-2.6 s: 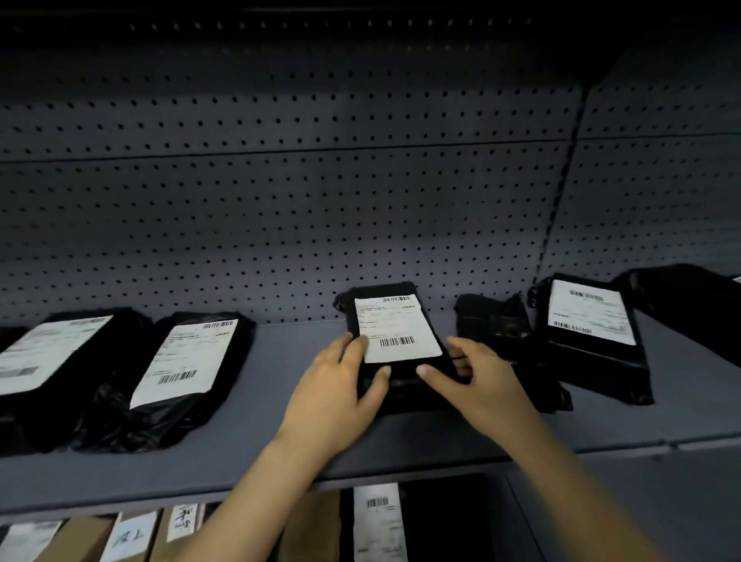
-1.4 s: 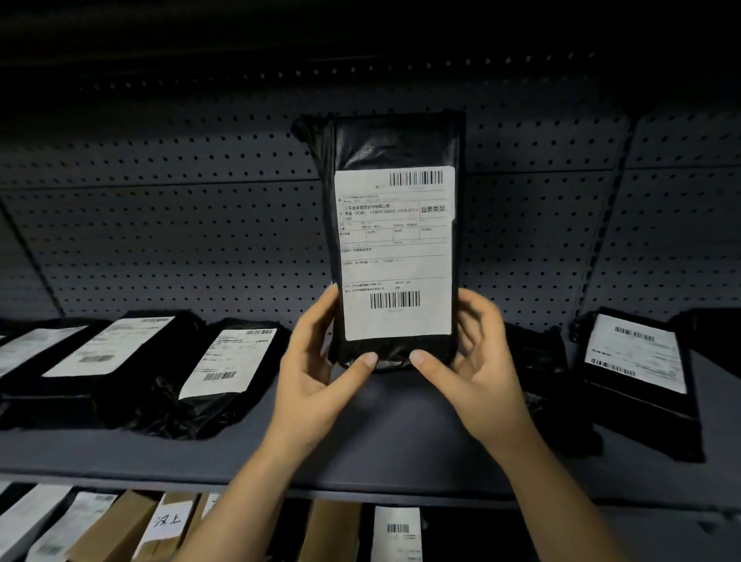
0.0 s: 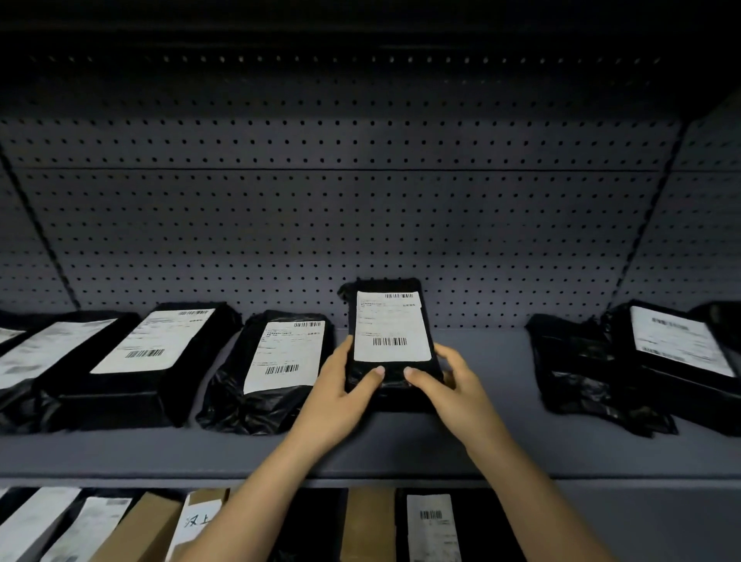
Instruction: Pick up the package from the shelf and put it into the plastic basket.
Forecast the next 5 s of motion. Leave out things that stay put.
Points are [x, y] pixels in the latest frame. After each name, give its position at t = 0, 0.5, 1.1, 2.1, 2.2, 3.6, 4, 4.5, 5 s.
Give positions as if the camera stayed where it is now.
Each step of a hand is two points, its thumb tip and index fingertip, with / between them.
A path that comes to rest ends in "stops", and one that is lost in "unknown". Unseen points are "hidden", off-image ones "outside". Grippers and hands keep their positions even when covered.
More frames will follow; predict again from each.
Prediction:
thick black package with white label: [389, 334] [389, 352] [378, 355] stops
crumpled black package with yellowed label: [582, 371] [582, 371] [582, 371] [562, 368] [555, 374] [506, 361] [497, 375] [523, 304] [566, 255]
left hand: [381, 368]/[367, 328] [381, 377]/[375, 344] [486, 358]/[482, 338] [584, 396]/[559, 353] [580, 404]/[553, 360] [537, 366]/[510, 376] [514, 412]/[494, 371] [539, 379]/[513, 328] [563, 347]/[554, 290]
right hand: [406, 368]/[419, 341] [407, 375]/[416, 350] [550, 378]/[554, 353] [616, 402]/[607, 378] [612, 409]/[603, 382] [574, 406]/[536, 378] [545, 391]/[535, 362] [576, 369]/[598, 312] [612, 350]/[655, 284]

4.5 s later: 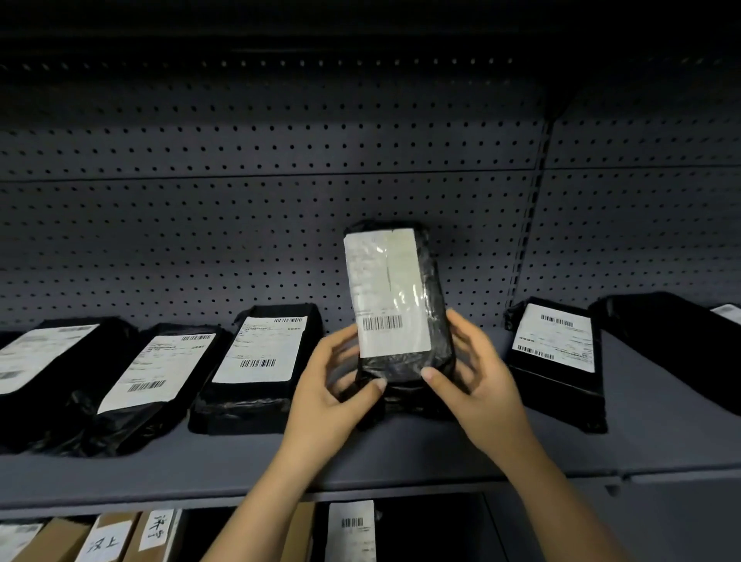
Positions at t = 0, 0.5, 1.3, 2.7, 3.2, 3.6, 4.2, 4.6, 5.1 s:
crumpled black package with yellowed label: [394, 307] [416, 257] [384, 355] [371, 375] stops
black package with faded white label: [558, 359] [558, 359] [558, 359] [558, 359] [560, 354] [566, 365] [582, 297] [578, 276] [579, 303]
left hand: [382, 385]/[361, 334] [384, 353]/[367, 296] [370, 378]/[367, 344] [478, 401]/[484, 377] [544, 375]/[527, 342] [557, 392]/[544, 383] [575, 379]/[542, 344] [564, 360]/[529, 317] [519, 328]/[495, 289]
right hand: [424, 373]/[445, 314] [438, 354]/[474, 286] [403, 371]/[416, 336] [561, 418]/[569, 394] [571, 400]/[578, 357] [602, 398]/[596, 358] [607, 391]/[635, 331] [602, 381]/[619, 323] [624, 314]/[641, 281]

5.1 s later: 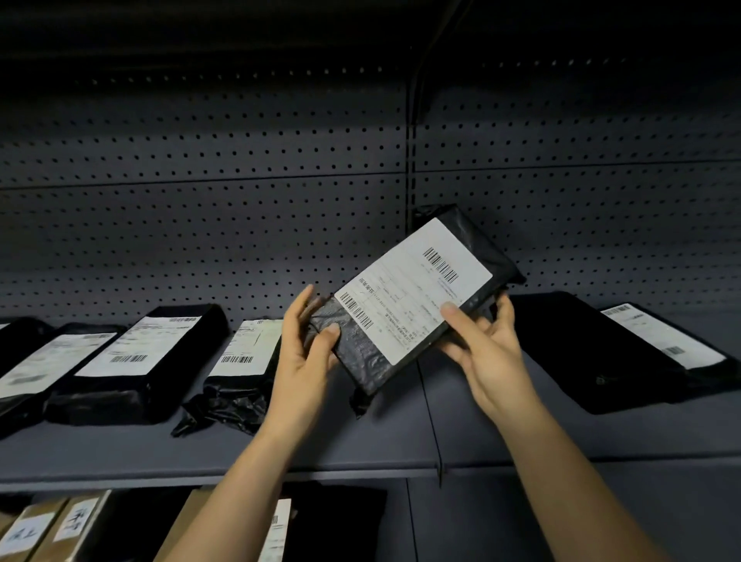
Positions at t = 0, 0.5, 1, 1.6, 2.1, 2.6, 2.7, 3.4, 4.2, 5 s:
black package with faded white label: [411, 299] [402, 293] [387, 280] [389, 267] [381, 290] [356, 358] [355, 359] [343, 359] stops
boxy black package with white label: [591, 350] [591, 350] [591, 350] [591, 350] [591, 350] [591, 350] [591, 350] [591, 350] [591, 350] [569, 345]
left hand: [338, 322]/[319, 285] [333, 323]/[315, 292] [381, 322]/[308, 295] [376, 336]/[345, 279] [354, 329]/[333, 289] [325, 359]/[333, 338] [323, 361]/[334, 340] [418, 355]/[416, 337] [575, 382]/[574, 347] [630, 391]/[581, 343]
right hand: [441, 309]/[484, 278] [478, 309]/[496, 291] [440, 331]/[442, 320] [431, 352]/[444, 297] [412, 352]/[417, 310] [370, 368]/[370, 353] [366, 372]/[368, 357] [465, 375]/[473, 349] [635, 397]/[644, 363] [646, 395]/[646, 373]

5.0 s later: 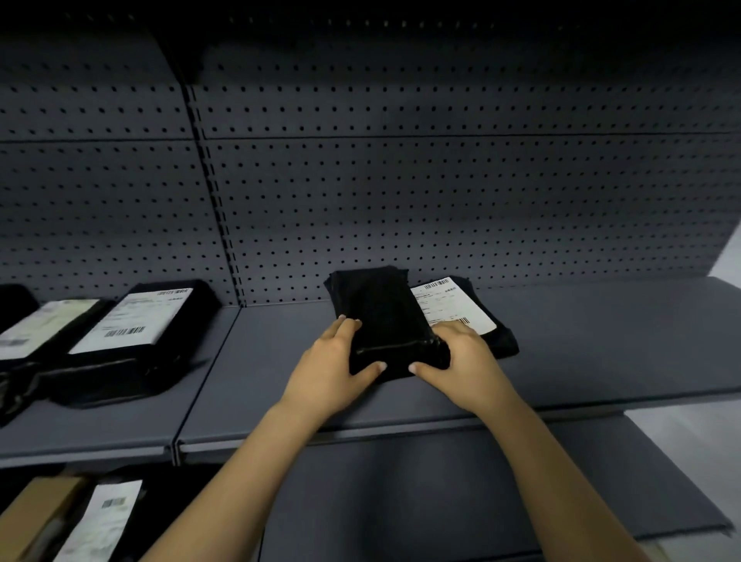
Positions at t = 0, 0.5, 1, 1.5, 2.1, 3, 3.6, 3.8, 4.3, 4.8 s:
boxy black package with white label: [382, 319] [348, 311] [302, 314] [279, 321] [279, 324] [275, 222] [266, 312] [268, 325] stops
left hand: [385, 361]/[360, 317] [346, 362]/[321, 324] [295, 341]/[288, 309] [248, 369]/[243, 327] [247, 348]/[242, 315] [230, 332]/[210, 264] [240, 339]/[229, 294] [241, 352]/[233, 310] [295, 308]/[294, 280] [426, 320]/[416, 296]
right hand: [409, 365]/[419, 344] [368, 337]/[362, 296] [302, 357]/[323, 300] [267, 367]/[279, 317] [284, 342]/[290, 317] [284, 321]/[306, 260] [259, 329]/[280, 297] [270, 343]/[279, 313] [348, 329]/[349, 306] [479, 324]/[484, 303]

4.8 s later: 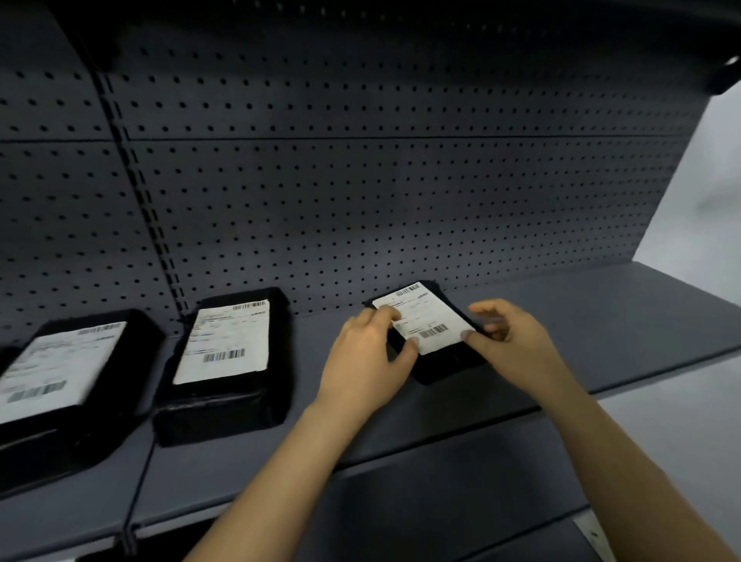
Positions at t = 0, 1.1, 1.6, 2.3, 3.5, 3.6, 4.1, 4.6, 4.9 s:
flat black package with white label: [426, 327] [437, 217] [405, 232] [358, 334] hidden hidden hidden hidden hidden
left hand: [414, 336]/[398, 310] [435, 296]/[405, 240] [407, 299]/[378, 242] [367, 360]/[356, 335] unknown
right hand: [464, 333]/[467, 310] [482, 291]/[507, 238] [447, 296]/[465, 241] [391, 354]/[388, 320] unknown

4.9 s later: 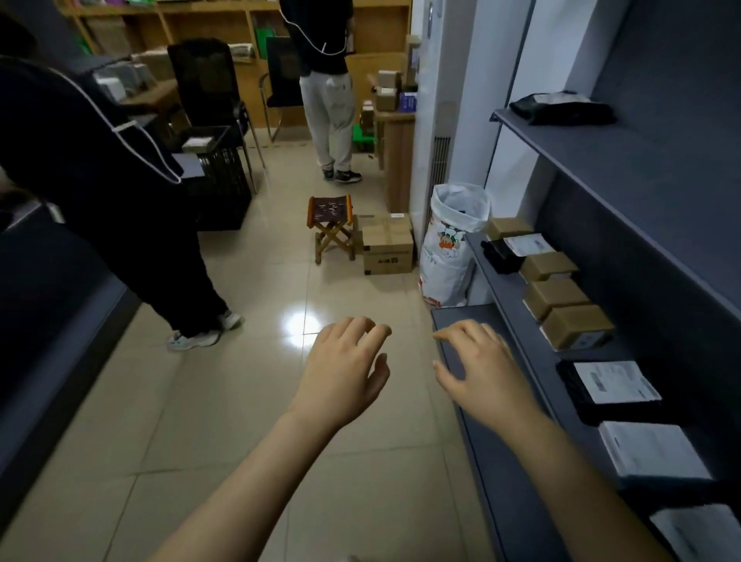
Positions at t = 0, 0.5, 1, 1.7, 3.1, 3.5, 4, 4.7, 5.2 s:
small brown cardboard box: [508, 228] [508, 228] [508, 228] [508, 228] [491, 231] stops
left hand: [379, 359]/[382, 340] [407, 209]/[408, 196] [424, 155]/[426, 147] [450, 161]/[455, 161] [469, 227]/[483, 221] [469, 220]/[476, 218] [477, 220]/[480, 225] [475, 214]/[479, 221] [468, 221]/[480, 221]
right hand: [437, 363]/[436, 340] [435, 220]/[435, 206] [440, 164]/[442, 150] [460, 177]/[471, 171] [476, 237]/[492, 236] [473, 232]/[489, 230] [478, 232]/[488, 224] [477, 225]/[484, 221] [477, 230]/[485, 229]

